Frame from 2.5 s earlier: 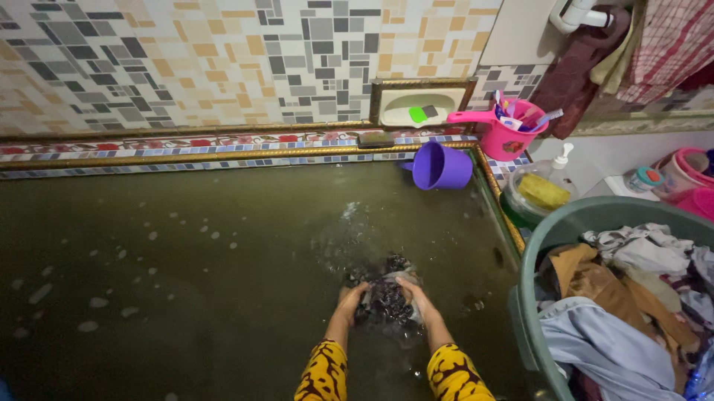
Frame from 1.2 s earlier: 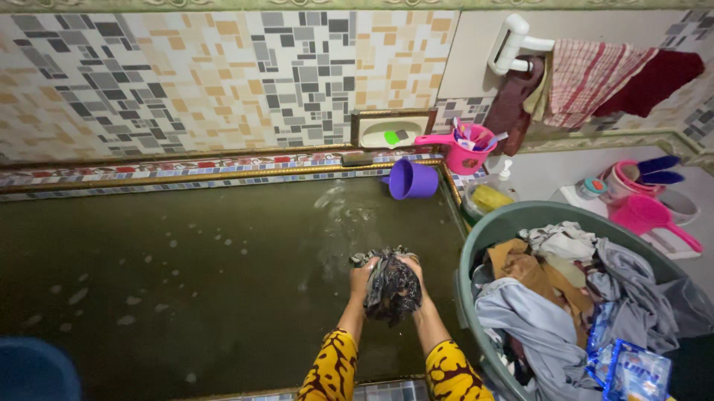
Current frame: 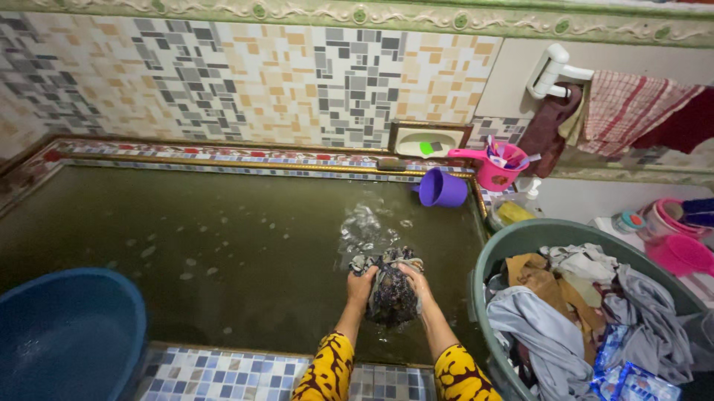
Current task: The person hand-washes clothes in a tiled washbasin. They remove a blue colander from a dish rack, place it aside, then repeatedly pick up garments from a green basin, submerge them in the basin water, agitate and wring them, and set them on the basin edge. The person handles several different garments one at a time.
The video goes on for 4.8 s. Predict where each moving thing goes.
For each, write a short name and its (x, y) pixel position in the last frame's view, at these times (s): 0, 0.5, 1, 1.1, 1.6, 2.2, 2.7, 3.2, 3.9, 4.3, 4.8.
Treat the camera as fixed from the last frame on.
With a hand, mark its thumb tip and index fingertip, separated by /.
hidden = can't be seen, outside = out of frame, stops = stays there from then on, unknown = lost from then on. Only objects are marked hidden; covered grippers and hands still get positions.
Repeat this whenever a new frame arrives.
dark patterned garment: (390, 290) (369, 303) (333, 338) (324, 344) (281, 354) (255, 366) (240, 357) stops
light blue-grey garment: (541, 336) (541, 336) (541, 336) (541, 336) (541, 336) (541, 336) (541, 336) (541, 336) (549, 336) (521, 324) (589, 323)
left hand: (375, 267)/(371, 263) (350, 284)/(344, 282) (310, 315)/(302, 307) (301, 321)/(292, 313) (250, 342)/(231, 337) (235, 355)/(195, 345) (266, 319)/(241, 306) (382, 292)/(373, 274) (541, 314)/(536, 299) (549, 314)/(544, 299) (591, 338)/(567, 280)
right hand: (402, 266)/(395, 265) (381, 282)/(380, 278) (346, 317)/(340, 314) (334, 320)/(331, 319) (291, 339)/(292, 331) (255, 352)/(269, 334) (313, 325)/(313, 315) (430, 290)/(430, 281) (569, 314)/(576, 308) (541, 336)/(555, 317) (621, 294)/(623, 288)

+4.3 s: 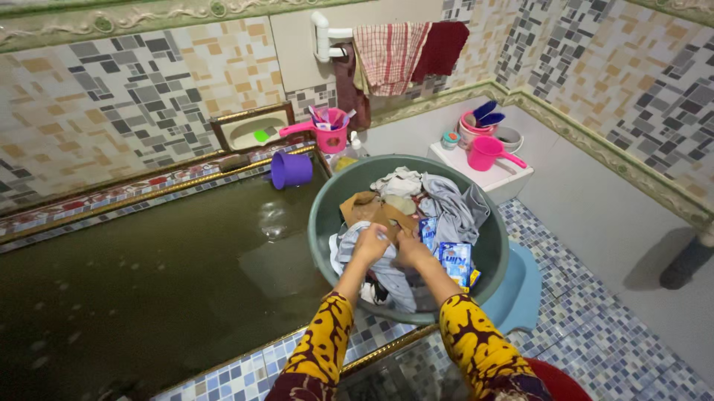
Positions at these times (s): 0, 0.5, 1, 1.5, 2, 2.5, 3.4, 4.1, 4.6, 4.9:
light blue-grey garment: (377, 258) (409, 234) (396, 233) (417, 232) (392, 218) (398, 219) (364, 234) (317, 241) (239, 273) (196, 304)
left hand: (389, 241)/(383, 230) (412, 246)/(388, 208) (379, 217)/(383, 217) (392, 217)/(390, 219) (365, 209)/(386, 203) (359, 211)/(383, 206) (341, 219)/(373, 210) (271, 225)/(307, 211) (165, 299)/(215, 270) (170, 320)/(189, 304)
right hand: (394, 261)/(400, 240) (417, 202)/(418, 197) (416, 270)/(414, 236) (441, 211)/(438, 196) (427, 220)/(424, 196) (436, 208)/(440, 201) (393, 212)/(387, 208) (349, 207)/(343, 206) (274, 231)/(269, 227) (216, 268)/(209, 264)

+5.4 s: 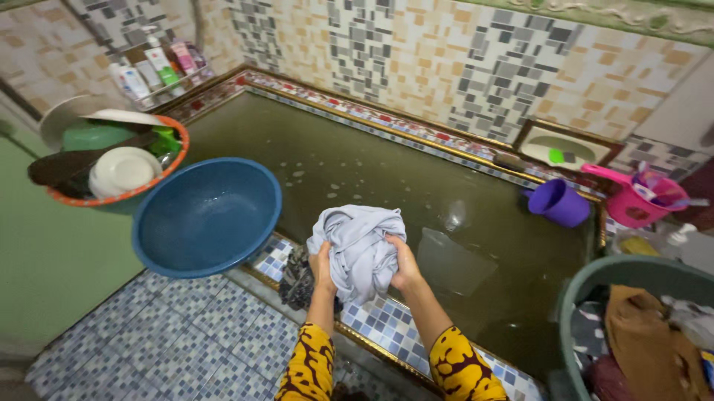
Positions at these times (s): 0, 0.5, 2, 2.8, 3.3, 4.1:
light blue-grey garment: (359, 250) (328, 265) (309, 269) (310, 266) (323, 251) (323, 251)
left hand: (329, 241)/(334, 239) (299, 250)/(279, 262) (329, 243)/(311, 236) (329, 243)/(309, 232) (400, 224)/(390, 210) (622, 317)/(618, 306)
right hand: (387, 236)/(374, 233) (348, 246)/(345, 255) (346, 277)/(343, 264) (356, 266)/(362, 245) (419, 251)/(420, 236) (652, 336)/(656, 328)

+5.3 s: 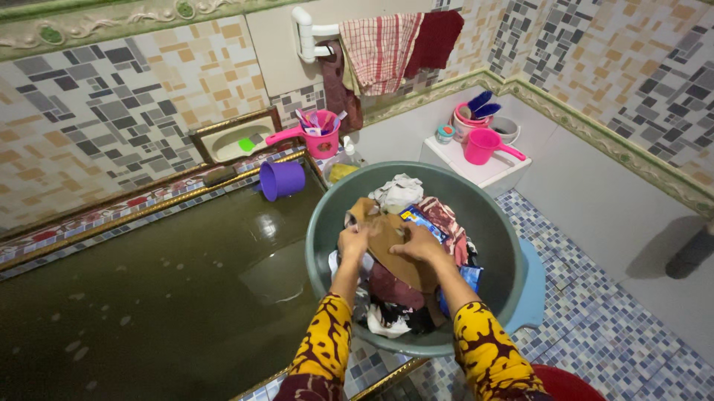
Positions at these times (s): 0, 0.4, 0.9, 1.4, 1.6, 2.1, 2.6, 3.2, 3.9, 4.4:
tan brown garment: (390, 239) (391, 231) (410, 210) (399, 206) (397, 201) (397, 199) (346, 209) (224, 307) outside outside
left hand: (369, 230)/(365, 231) (386, 221)/(382, 219) (374, 205)/(371, 200) (384, 210)/(385, 203) (384, 211)/(380, 200) (372, 227)/(370, 218) (307, 233)/(301, 216) (198, 311)/(191, 288) (138, 383)/(142, 369) outside
right hand: (391, 251)/(404, 225) (386, 244)/(395, 204) (424, 191)/(425, 184) (418, 181)/(421, 173) (421, 178)/(424, 166) (434, 180)/(417, 174) (388, 211)/(368, 196) (286, 256)/(260, 243) (178, 387)/(175, 367) outside

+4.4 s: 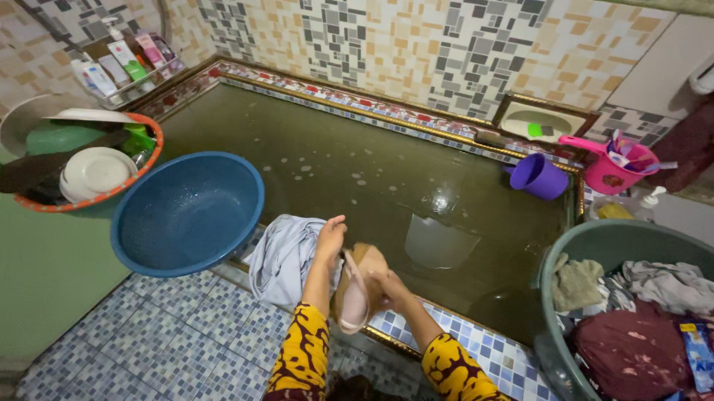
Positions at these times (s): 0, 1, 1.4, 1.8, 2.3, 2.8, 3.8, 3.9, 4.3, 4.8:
small olive-green cloth: (577, 283) (577, 283) (576, 286) (575, 289) (620, 300) (651, 280) (453, 234) (439, 233) (387, 241) (361, 261)
left hand: (344, 224)/(344, 213) (437, 221)/(441, 216) (533, 242)/(539, 237) (586, 269)/(587, 267) (581, 308)/(598, 268) (582, 267)/(587, 264) (415, 240)/(417, 229) (403, 243)/(407, 233) (362, 255)/(358, 248) (360, 284)/(357, 278)
right hand: (372, 272)/(370, 272) (454, 243)/(455, 237) (563, 258)/(568, 252) (564, 296)/(588, 297) (652, 307)/(647, 293) outside/(699, 269) (488, 226)/(486, 224) (472, 227)/(472, 222) (409, 229)/(410, 222) (363, 272)/(368, 247)

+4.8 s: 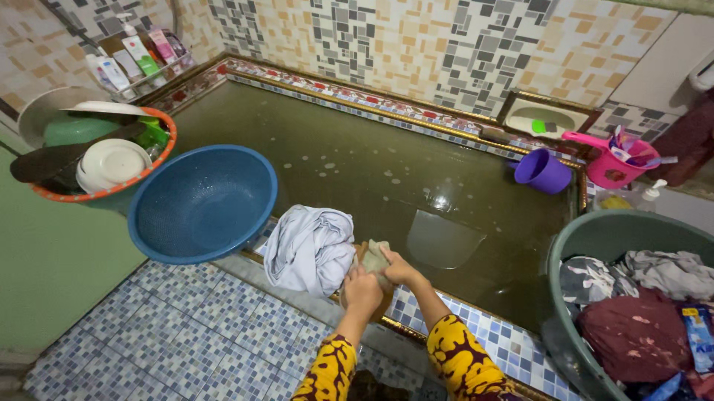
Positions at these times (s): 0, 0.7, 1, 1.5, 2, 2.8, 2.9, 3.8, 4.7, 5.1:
off-white garment: (672, 273) (672, 273) (672, 273) (672, 273) (672, 273) (677, 280) (673, 281) (664, 306) (675, 297) (679, 288)
left hand: (376, 282)/(372, 276) (389, 274)/(384, 270) (451, 262)/(441, 248) (594, 270)/(599, 268) (662, 270)/(661, 274) (654, 267)/(651, 273) (653, 269)/(650, 277) (667, 276)/(667, 279) (659, 266)/(663, 260) (676, 252)/(676, 251)
right hand: (378, 270)/(382, 246) (424, 253)/(428, 243) (482, 246)/(484, 237) (621, 269)/(621, 260) (692, 304)/(691, 301) (688, 293)/outside (680, 292)/outside (699, 307)/(690, 298) outside (704, 276)/(699, 280)

